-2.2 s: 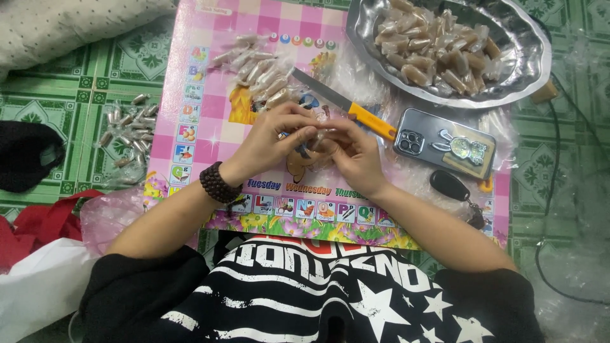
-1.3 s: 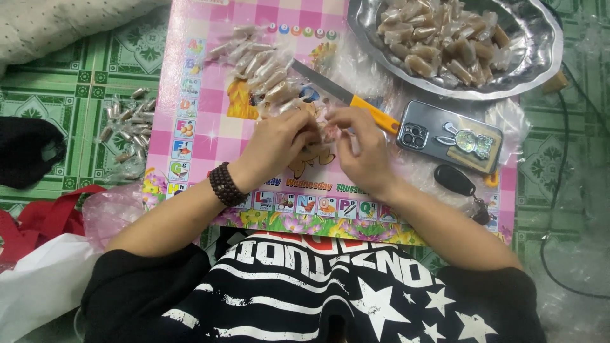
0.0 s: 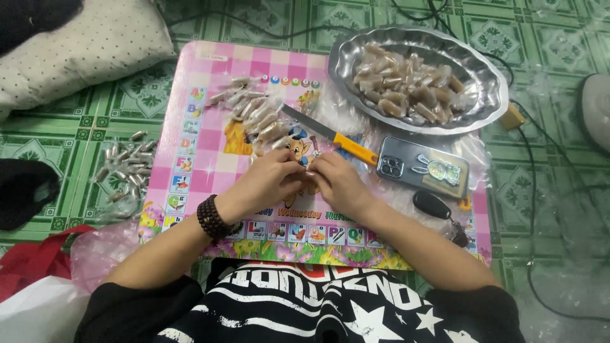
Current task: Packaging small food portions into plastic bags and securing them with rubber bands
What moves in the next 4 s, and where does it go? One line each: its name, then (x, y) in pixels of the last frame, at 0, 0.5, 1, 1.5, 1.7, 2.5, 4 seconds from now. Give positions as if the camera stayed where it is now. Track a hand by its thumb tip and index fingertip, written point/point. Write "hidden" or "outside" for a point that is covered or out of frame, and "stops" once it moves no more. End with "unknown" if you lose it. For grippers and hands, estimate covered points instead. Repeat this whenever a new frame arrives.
left hand: (300, 184)/(303, 175) (296, 173)/(312, 166) (299, 181)/(304, 171) (291, 170)/(294, 170) (291, 172)/(293, 172) (286, 168)/(292, 166) (302, 177)/(303, 157)

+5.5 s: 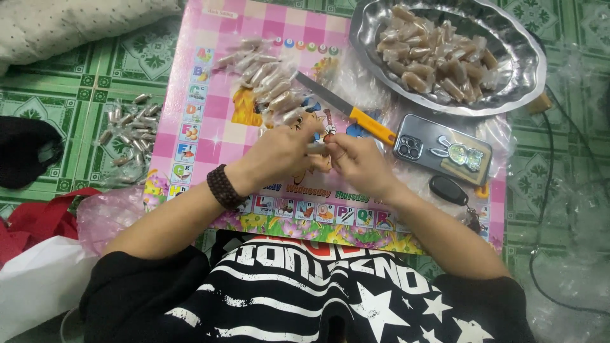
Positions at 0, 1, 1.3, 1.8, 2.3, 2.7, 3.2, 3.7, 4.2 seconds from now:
small brown food piece in clear plastic wrapper: (318, 145) (326, 146) (322, 135) (324, 145) (315, 130) (285, 80) hidden hidden hidden
left hand: (327, 168)/(315, 135) (323, 148)/(312, 142) (310, 124)/(313, 156) (316, 152)/(318, 136) (309, 118)/(300, 138) (282, 85)/(276, 71) (330, 75)/(318, 69) (335, 58)/(324, 66) (327, 54)/(322, 50)
right hand: (329, 145)/(325, 154) (337, 140)/(333, 158) (332, 142)/(323, 135) (336, 143)/(332, 158) (330, 136)/(323, 128) (322, 161)/(314, 152) (317, 166)/(307, 149) (326, 148)/(324, 129) (325, 141)/(335, 110)

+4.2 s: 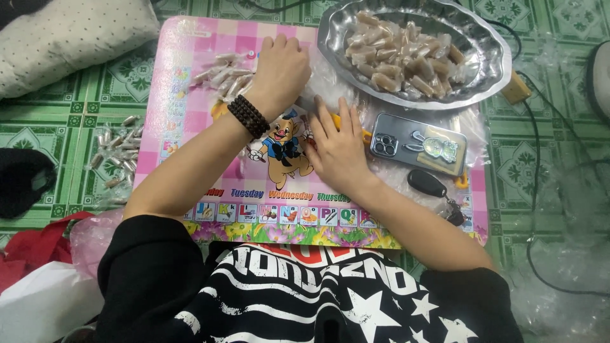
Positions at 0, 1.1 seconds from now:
left hand: (302, 61)/(298, 58) (310, 82)/(305, 85)

